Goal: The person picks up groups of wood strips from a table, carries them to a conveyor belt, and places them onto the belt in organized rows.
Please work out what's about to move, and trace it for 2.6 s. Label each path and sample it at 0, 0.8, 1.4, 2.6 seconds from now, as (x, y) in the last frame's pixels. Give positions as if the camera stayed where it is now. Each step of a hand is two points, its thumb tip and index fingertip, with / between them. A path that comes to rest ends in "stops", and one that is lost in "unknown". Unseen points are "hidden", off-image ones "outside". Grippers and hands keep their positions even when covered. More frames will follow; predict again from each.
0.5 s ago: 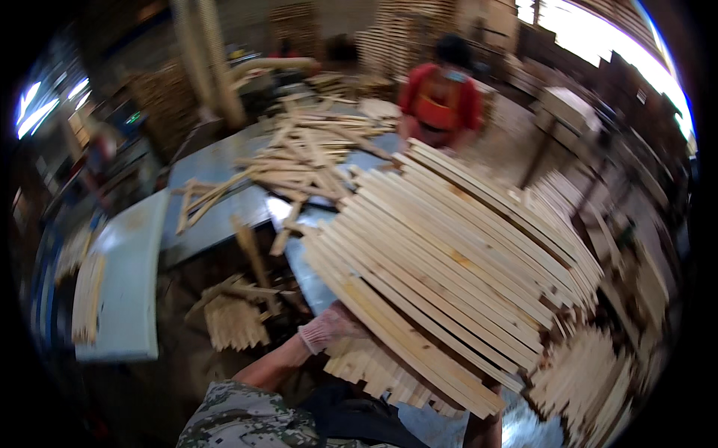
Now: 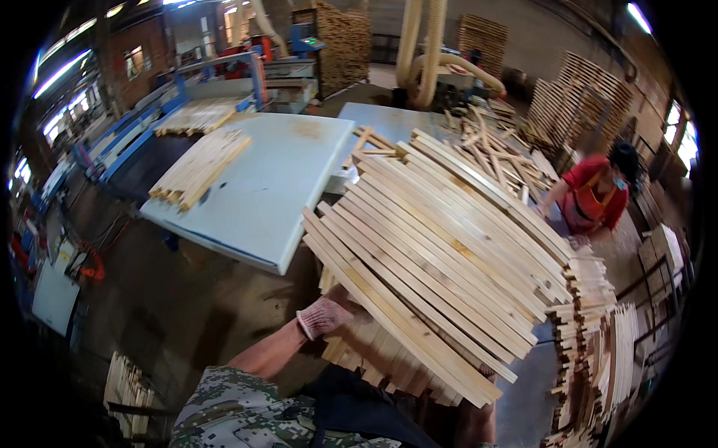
stack of wood strips: (432, 269) (284, 246) (283, 236) (264, 194)
left hand: (369, 308)/(376, 286) (250, 288)/(250, 273) (234, 284)/(243, 285) (242, 223)/(230, 224)

